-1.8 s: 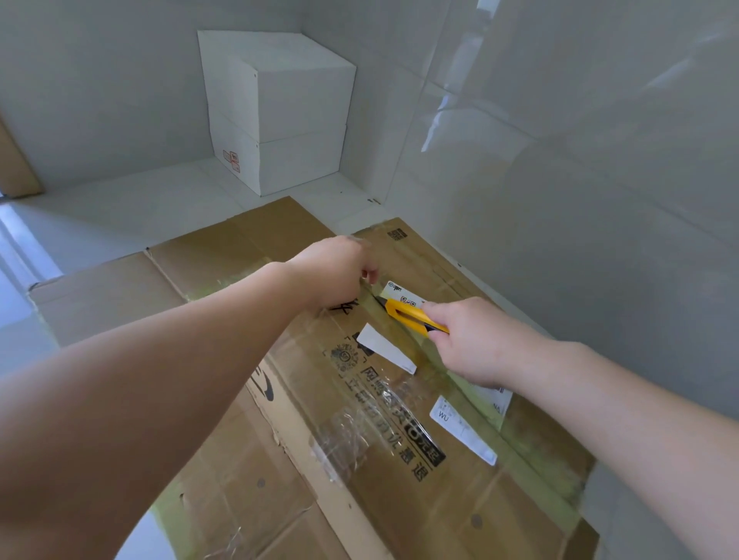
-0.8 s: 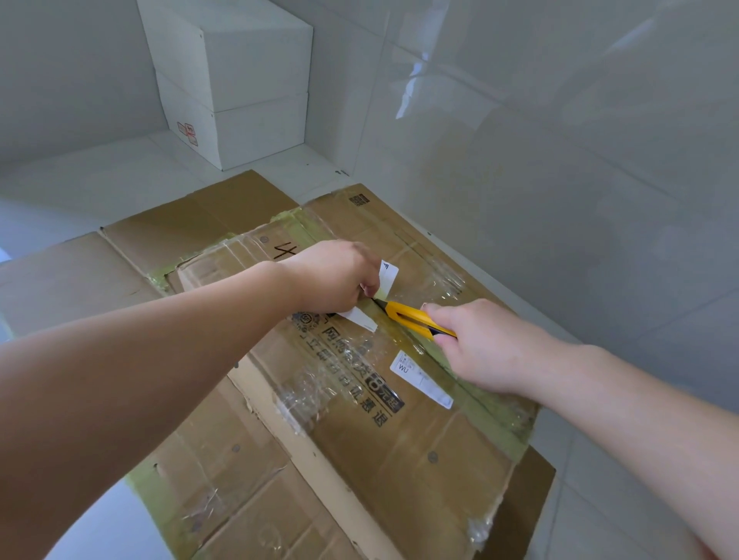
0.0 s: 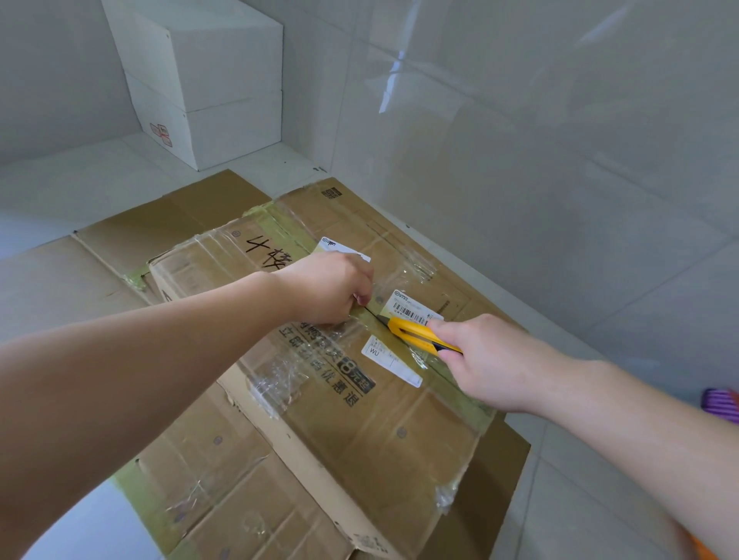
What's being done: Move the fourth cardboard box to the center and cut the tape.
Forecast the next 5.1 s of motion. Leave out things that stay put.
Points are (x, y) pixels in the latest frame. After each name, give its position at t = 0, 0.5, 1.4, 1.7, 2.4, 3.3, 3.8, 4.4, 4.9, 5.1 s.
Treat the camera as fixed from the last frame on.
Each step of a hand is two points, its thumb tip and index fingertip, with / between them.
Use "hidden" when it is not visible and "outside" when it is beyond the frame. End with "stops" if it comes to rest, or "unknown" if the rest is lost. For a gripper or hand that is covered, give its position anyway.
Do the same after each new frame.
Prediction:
yellow utility knife: (420, 336) (433, 346) (440, 356) (468, 375) (515, 416) (569, 452) (612, 466) (628, 429) (624, 416) (633, 393)
brown SF Express cardboard box: (344, 331) (342, 331) (343, 335) (343, 339) (335, 328) (325, 317) (317, 331) stops
left hand: (338, 290)/(360, 304) (342, 296)/(366, 309) (348, 306)/(370, 315) (366, 311)/(384, 324) (392, 350)/(414, 354) (420, 367)/(440, 373) (472, 375)/(487, 390) (635, 415)/(600, 437) (619, 396)/(587, 418) (627, 363)/(603, 394)
right hand: (440, 342)/(428, 325) (450, 352)/(442, 347) (459, 362)/(464, 367) (483, 385)/(487, 388) (532, 426)/(521, 417) (590, 462)/(608, 472) (635, 484)/(630, 474) (646, 428)/(654, 435) (642, 417)/(593, 379) (638, 409)/(619, 371)

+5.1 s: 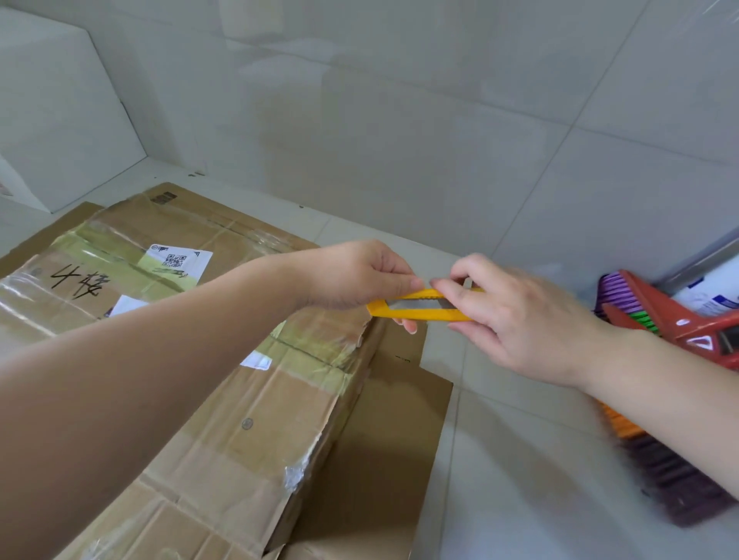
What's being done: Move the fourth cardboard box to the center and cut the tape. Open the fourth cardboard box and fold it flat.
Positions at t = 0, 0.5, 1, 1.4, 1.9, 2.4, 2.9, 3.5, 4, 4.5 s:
yellow utility knife: (427, 307) (474, 283) (457, 300) stops
brown SF Express cardboard box: (185, 358) (185, 358) (185, 358) (185, 358) (185, 358) (223, 353) (187, 364) (204, 368) (213, 330) (221, 320)
left hand: (430, 279)/(421, 316) (467, 284)/(453, 276) (449, 308)/(439, 298) (453, 248)/(439, 256) (261, 306)/(248, 316) (248, 270)/(203, 297) (91, 424)/(59, 420) (137, 443)/(140, 402) (209, 348)/(197, 344) (243, 323)/(240, 312)
right hand: (450, 320)/(439, 288) (473, 290)/(475, 285) (464, 310)/(465, 307) (430, 250)/(425, 249) (291, 333)/(284, 308) (260, 322)/(260, 300) (209, 346)/(211, 331) (245, 399)/(260, 382) (292, 272)/(279, 230) (327, 264)/(330, 207)

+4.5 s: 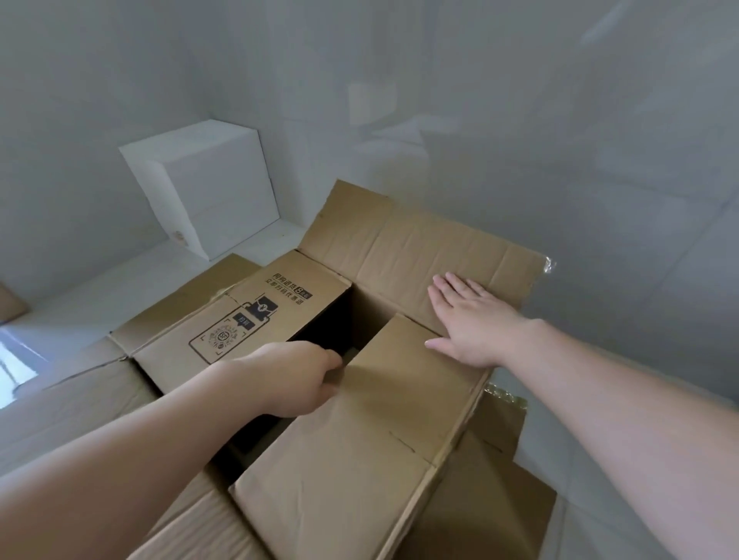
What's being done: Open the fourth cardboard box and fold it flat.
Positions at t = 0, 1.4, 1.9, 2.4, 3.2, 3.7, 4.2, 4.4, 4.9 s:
brown SF Express cardboard box: (318, 369) (291, 381) (287, 392) (277, 396) (297, 400) (301, 391) (311, 366) (311, 357) (301, 341)
left hand: (340, 384)/(339, 372) (186, 326)/(185, 273) (193, 326)/(208, 278) (274, 315)/(291, 276) outside (324, 527)/(311, 514) (297, 410)/(331, 390) (304, 437)/(354, 392) (326, 393)/(340, 382)
right hand: (423, 336)/(430, 280) (218, 334)/(228, 304) (276, 398)/(299, 377) (373, 422)/(406, 412) (433, 490)/(443, 435) (435, 447)/(448, 405) (489, 309)/(513, 262) (483, 283)/(506, 231) (463, 243)/(475, 231)

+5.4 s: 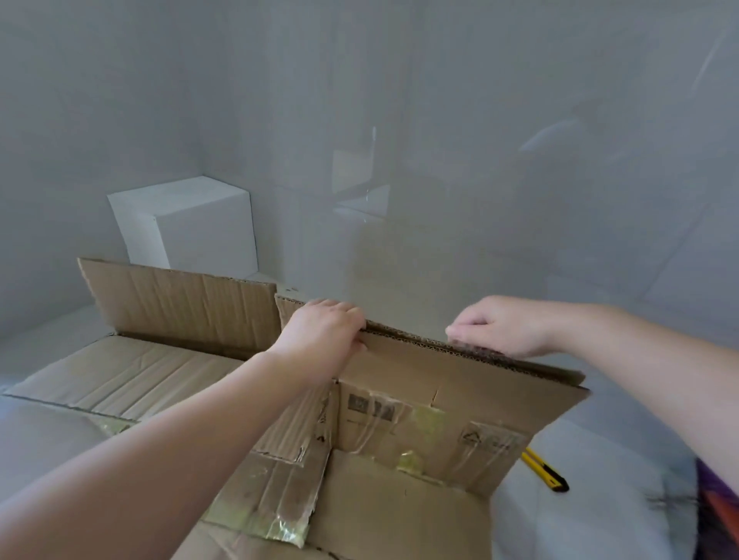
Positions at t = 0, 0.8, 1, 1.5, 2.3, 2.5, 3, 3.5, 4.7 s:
brown SF Express cardboard box: (335, 387) (325, 410) (320, 408) (300, 407) (307, 247) (262, 296) (167, 444) (195, 493) (223, 476)
left hand: (367, 336)/(358, 329) (297, 426)/(339, 343) (316, 344)/(328, 310) (319, 349)/(317, 332) (262, 196)/(266, 189) (219, 270)/(223, 265) (99, 408)/(149, 396) (37, 531)/(114, 496) outside/(117, 507)
right hand: (443, 338)/(454, 350) (418, 371)/(437, 361) (419, 387)/(428, 371) (314, 364)/(357, 364) (319, 225)/(366, 233) (275, 303)/(300, 303) (173, 458)/(172, 468) outside outside

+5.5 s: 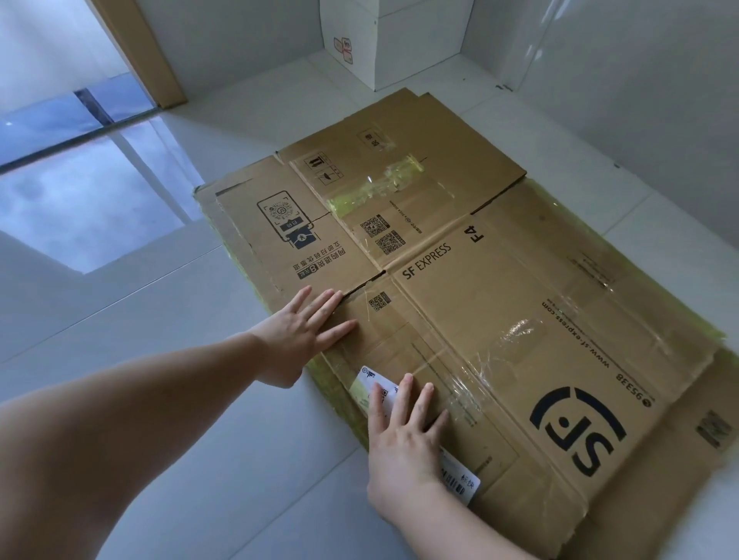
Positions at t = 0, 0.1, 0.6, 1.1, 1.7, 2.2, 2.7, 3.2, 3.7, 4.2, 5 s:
brown SF Express cardboard box: (456, 300) (456, 300) (487, 319) (494, 323) (436, 296) (447, 284) (448, 284) (450, 275) (486, 243) (575, 195) (641, 116)
flattened cardboard box marked 中关村Z2: (664, 473) (664, 473) (664, 473) (664, 473) (664, 473) (664, 473) (664, 473) (678, 456) (480, 433) (548, 291) (550, 208)
left hand: (298, 352)/(353, 313) (296, 355)/(355, 314) (292, 367)/(331, 322) (303, 367)/(339, 339) (308, 362)/(357, 311) (322, 367)/(375, 329) (345, 355)/(374, 344) (326, 308)/(370, 287) (368, 239)/(415, 236) (463, 149)/(488, 139) (506, 75)/(529, 67)
right hand: (381, 458)/(382, 378) (386, 470)/(388, 385) (441, 486)/(432, 408) (439, 473)/(429, 411) (371, 454)/(392, 387) (406, 454)/(391, 367) (398, 424)/(406, 354) (419, 373)/(412, 320) (463, 379)/(508, 289) (540, 489)/(513, 402) outside

